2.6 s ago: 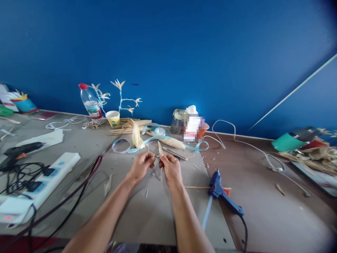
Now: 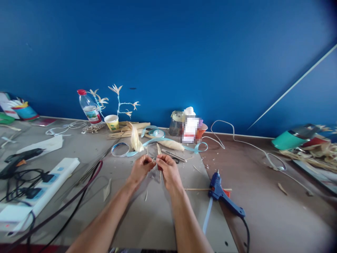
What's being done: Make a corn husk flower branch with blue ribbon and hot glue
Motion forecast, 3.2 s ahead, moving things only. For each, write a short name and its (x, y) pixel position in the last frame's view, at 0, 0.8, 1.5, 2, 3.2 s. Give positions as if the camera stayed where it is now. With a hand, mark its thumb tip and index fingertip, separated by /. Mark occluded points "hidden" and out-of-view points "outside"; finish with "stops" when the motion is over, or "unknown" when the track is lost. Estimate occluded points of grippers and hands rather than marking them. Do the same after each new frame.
left hand: (156, 162)/(151, 164) (144, 153)/(142, 159) (145, 154)/(143, 162) (137, 154)/(139, 153) (155, 161)/(155, 157)
right hand: (157, 159)/(158, 158) (167, 159)/(165, 158) (163, 168)/(162, 167) (165, 167)/(163, 168) (160, 155)/(157, 159)

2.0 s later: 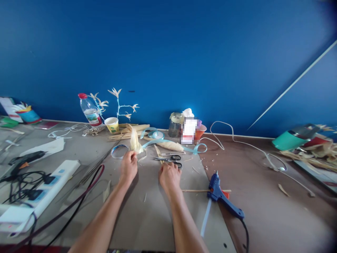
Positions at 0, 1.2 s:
left hand: (136, 156)/(138, 154) (153, 162)/(154, 159)
right hand: (164, 168)/(162, 170) (158, 157)/(156, 161)

